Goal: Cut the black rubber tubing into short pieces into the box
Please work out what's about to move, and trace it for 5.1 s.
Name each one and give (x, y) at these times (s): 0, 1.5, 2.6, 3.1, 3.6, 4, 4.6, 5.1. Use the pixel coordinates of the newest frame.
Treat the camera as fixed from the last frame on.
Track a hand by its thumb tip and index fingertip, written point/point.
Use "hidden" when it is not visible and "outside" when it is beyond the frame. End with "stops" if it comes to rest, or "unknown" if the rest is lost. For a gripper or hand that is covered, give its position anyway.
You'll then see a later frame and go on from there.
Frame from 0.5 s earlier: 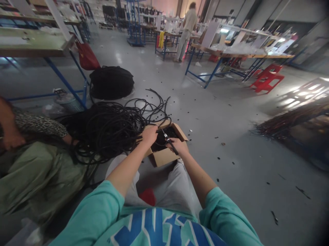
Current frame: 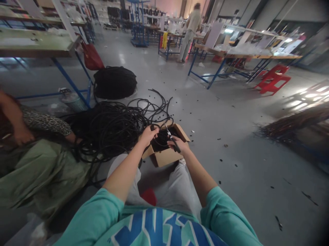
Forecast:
black and white scissors: (171, 138) (196, 171) (150, 138) (149, 141) (149, 142) (160, 131) (165, 136) (177, 162)
long black rubber tubing: (153, 128) (134, 134) (145, 133) (145, 138) (146, 139) (155, 128) (159, 127) (152, 140)
left hand: (159, 130)/(159, 131) (143, 137)/(143, 132) (151, 136)/(149, 136) (149, 141)/(149, 142) (150, 139)/(149, 141) (160, 128)/(159, 130) (166, 133)/(163, 127) (158, 146)/(159, 139)
right hand: (167, 143)/(167, 138) (191, 172)/(190, 172) unknown

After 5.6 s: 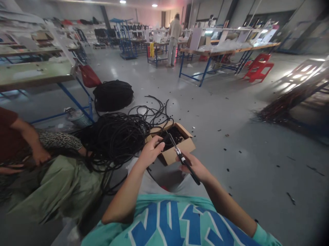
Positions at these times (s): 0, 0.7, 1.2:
left hand: (164, 143)/(164, 143) (166, 143)/(168, 140) (168, 141)/(171, 141)

